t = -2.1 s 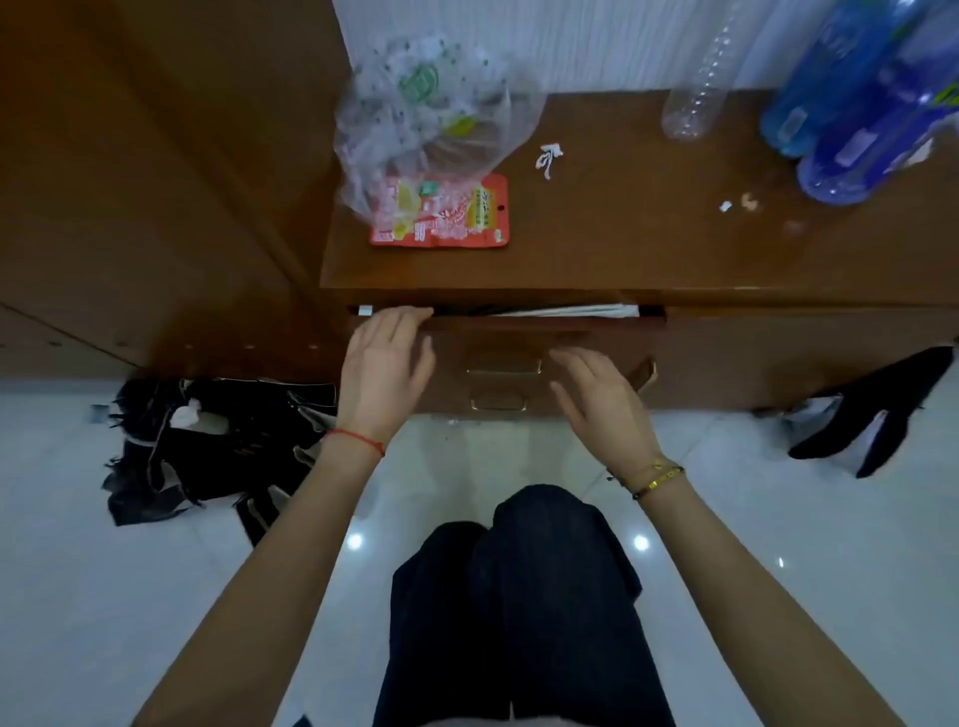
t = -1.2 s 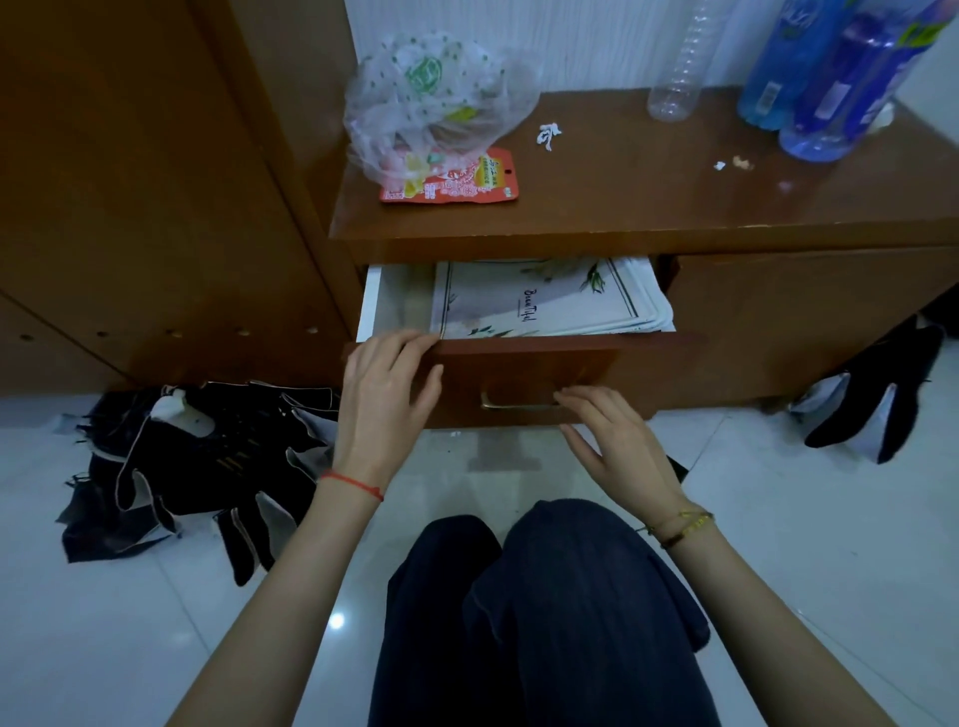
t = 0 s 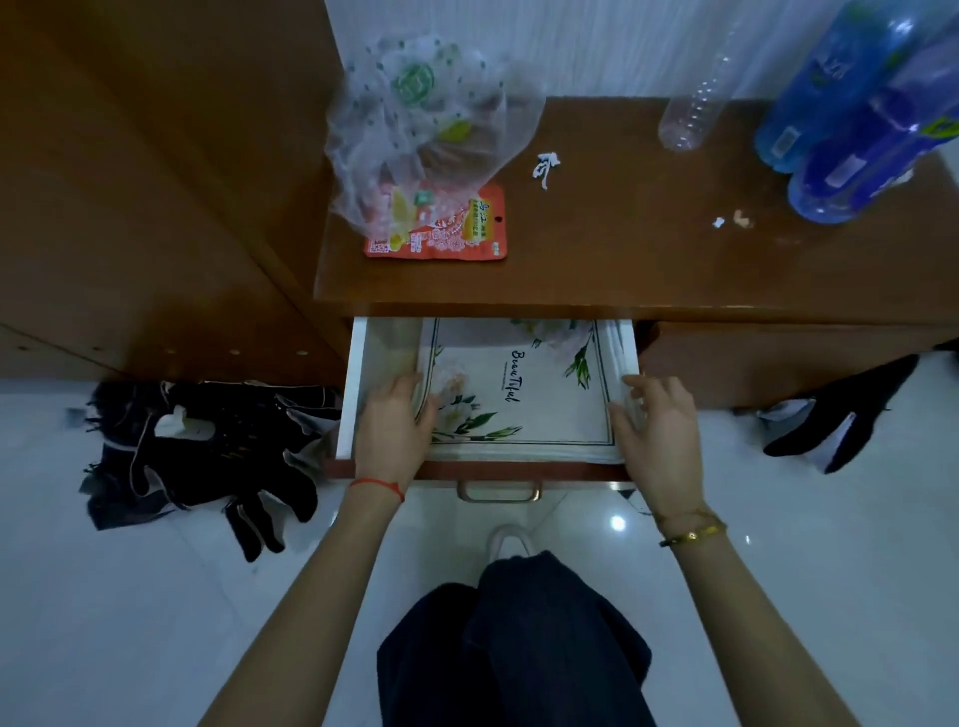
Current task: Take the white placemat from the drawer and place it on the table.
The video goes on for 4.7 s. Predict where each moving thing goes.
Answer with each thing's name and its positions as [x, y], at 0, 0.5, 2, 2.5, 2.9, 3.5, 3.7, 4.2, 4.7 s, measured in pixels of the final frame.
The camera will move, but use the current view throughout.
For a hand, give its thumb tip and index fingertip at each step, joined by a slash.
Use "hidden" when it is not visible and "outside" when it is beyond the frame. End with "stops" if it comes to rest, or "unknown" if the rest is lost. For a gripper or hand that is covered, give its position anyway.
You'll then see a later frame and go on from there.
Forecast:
white floral placemat: [518, 375] [516, 374] [567, 427] hidden hidden hidden hidden hidden hidden
left hand: [430, 396]/[417, 380] [430, 415]/[409, 426] [338, 570]/[361, 463] unknown
right hand: [618, 404]/[628, 379] [611, 418]/[632, 390] [841, 538]/[819, 482] unknown

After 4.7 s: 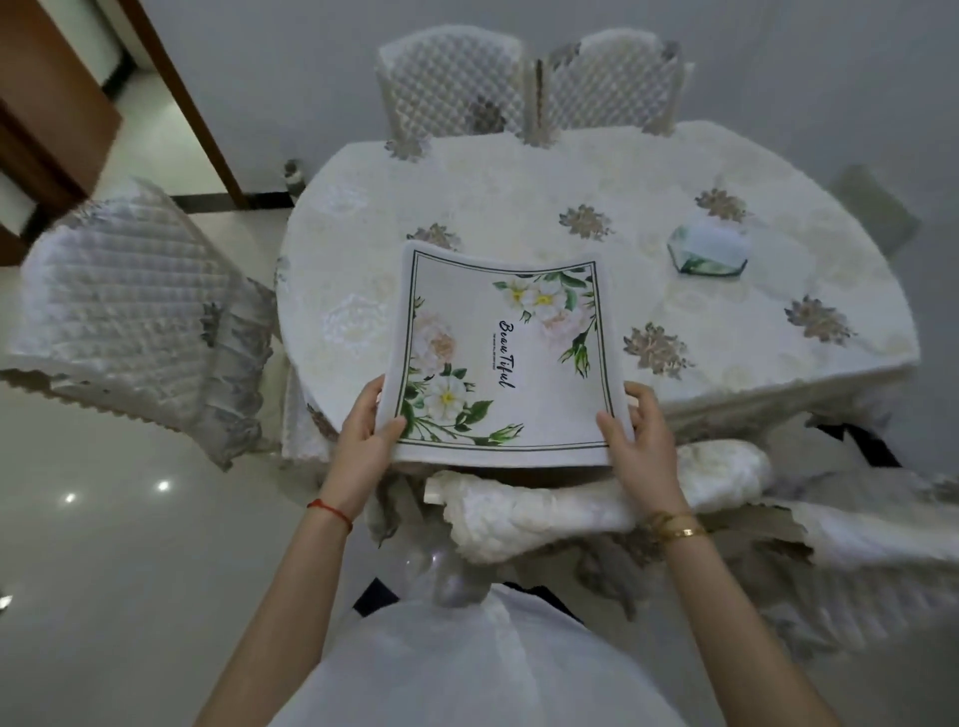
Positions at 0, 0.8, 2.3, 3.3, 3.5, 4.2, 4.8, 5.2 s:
white floral placemat: [503, 355] [516, 345] [524, 347] stops
left hand: [403, 418]/[401, 376] [458, 393]/[441, 364] [489, 304]/[481, 283] [483, 321]/[468, 294] [468, 329]/[451, 301] [466, 374]/[449, 347] [492, 412]/[478, 375] [498, 360]/[486, 327]
right hand: [600, 413]/[612, 388] [592, 367]/[601, 355] [500, 306]/[497, 284] [538, 315]/[537, 290] [562, 312]/[568, 290] [593, 360]/[594, 331] [580, 400]/[582, 362] [537, 352]/[534, 324]

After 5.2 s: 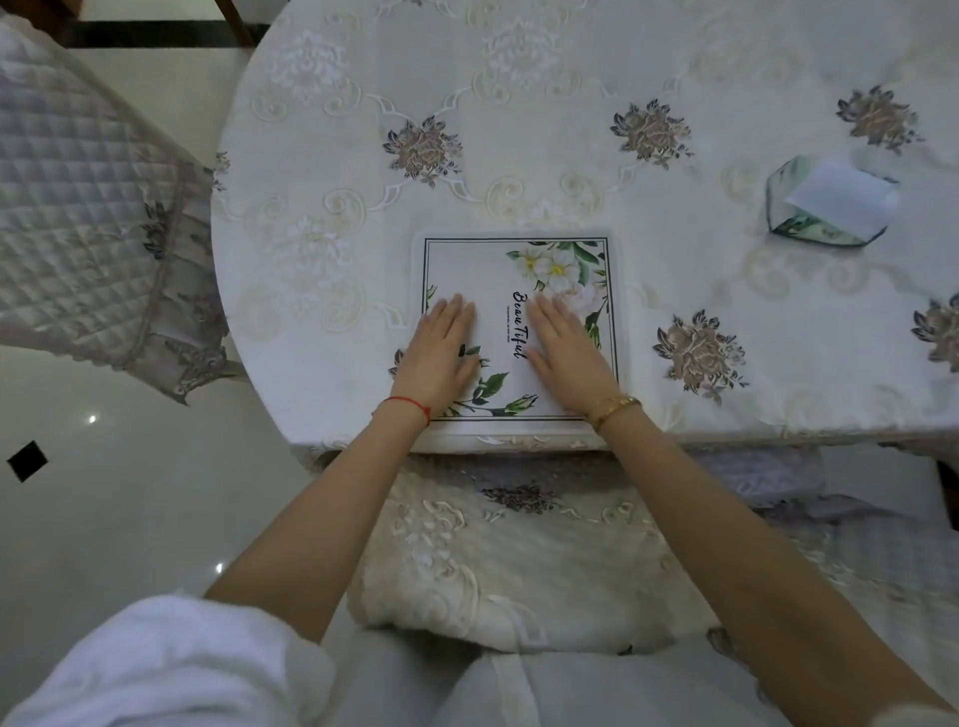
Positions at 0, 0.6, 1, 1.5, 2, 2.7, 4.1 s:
left hand: [474, 350]/[465, 301] [473, 298]/[466, 255] [469, 265]/[455, 226] [495, 277]/[485, 233] [451, 318]/[435, 277] [474, 389]/[464, 337] [490, 339]/[478, 291]
right hand: [527, 346]/[533, 302] [529, 291]/[539, 251] [543, 270]/[555, 229] [501, 279]/[508, 236] [565, 309]/[582, 260] [533, 392]/[548, 334] [514, 337]/[524, 287]

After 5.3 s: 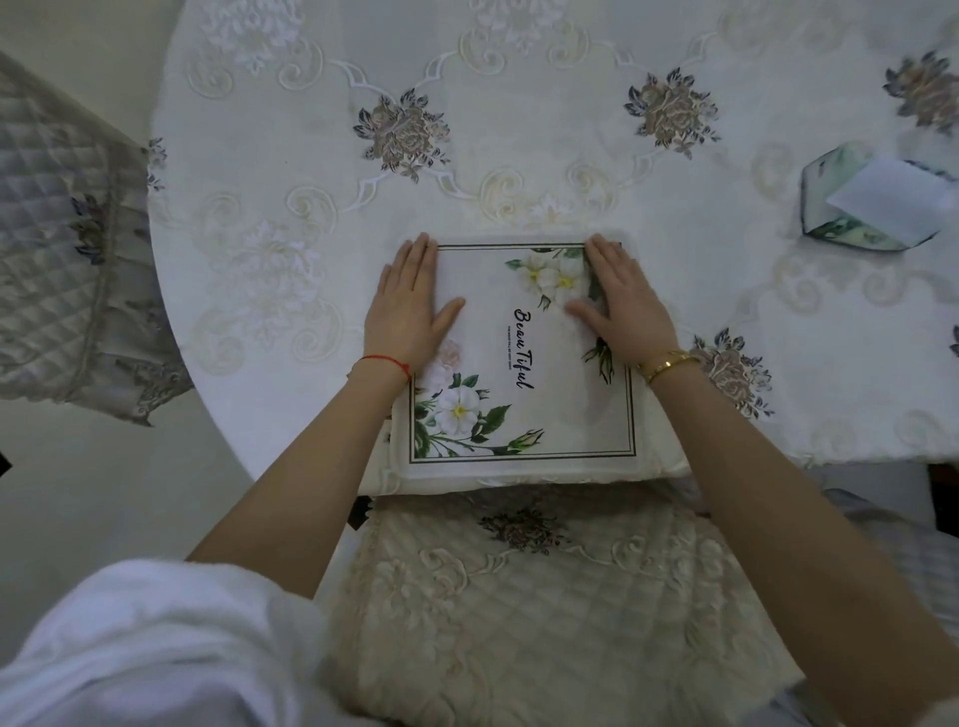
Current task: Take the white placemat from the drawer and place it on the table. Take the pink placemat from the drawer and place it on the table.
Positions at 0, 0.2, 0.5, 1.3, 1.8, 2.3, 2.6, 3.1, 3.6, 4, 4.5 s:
left hand: [457, 296]/[427, 245] [435, 321]/[407, 272] [472, 414]/[454, 356] [417, 496]/[414, 453] [432, 548]/[444, 514] outside outside outside outside outside outside
right hand: [568, 298]/[592, 242] [604, 326]/[628, 275] [568, 416]/[589, 357] [644, 496]/[657, 446] [709, 672]/[729, 632] outside outside outside outside outside outside

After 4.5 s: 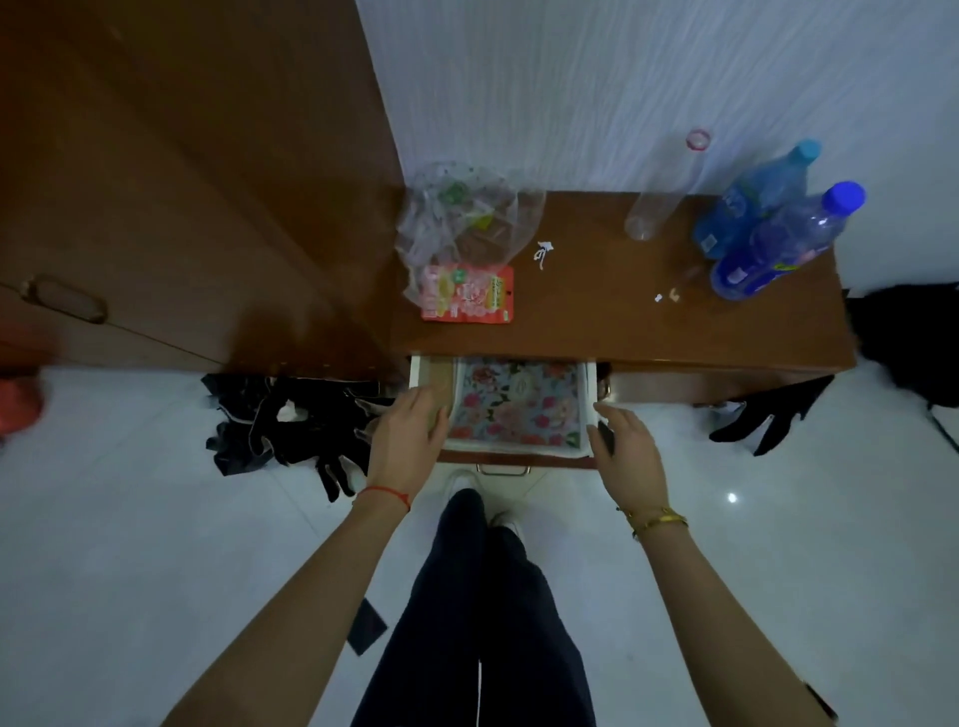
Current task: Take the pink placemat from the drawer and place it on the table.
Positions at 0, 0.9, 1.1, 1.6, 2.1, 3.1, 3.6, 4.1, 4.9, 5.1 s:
pink rose-patterned placemat: [518, 402] [519, 399] [519, 400] [520, 425] [560, 456] outside outside hidden hidden hidden
left hand: [440, 409]/[439, 401] [466, 417]/[451, 420] [461, 415]/[453, 409] [458, 440]/[455, 425] [456, 473]/[452, 438] outside outside unknown
right hand: [592, 428]/[597, 407] [574, 411]/[587, 393] [581, 416]/[590, 398] [597, 450]/[595, 433] [679, 534]/[691, 510] outside unknown

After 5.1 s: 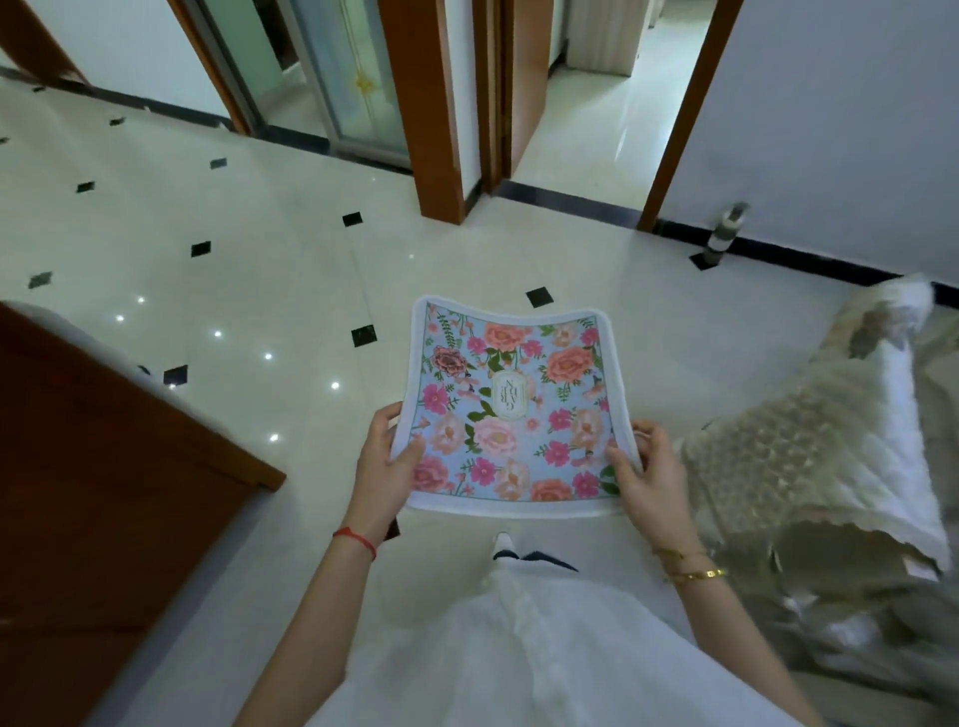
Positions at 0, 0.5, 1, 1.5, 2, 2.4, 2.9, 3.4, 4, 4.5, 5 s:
pink rose-patterned placemat: [511, 406] [568, 232] [699, 122] [883, 101] outside outside outside outside outside outside outside
left hand: [419, 436]/[412, 407] [499, 241]/[499, 219] [638, 112]/[642, 102] [823, 86]/[834, 74] outside outside outside outside outside outside outside
right hand: [611, 447]/[622, 430] [636, 275]/[648, 265] [740, 172]/[755, 171] [910, 152]/[932, 151] outside outside outside outside outside outside outside

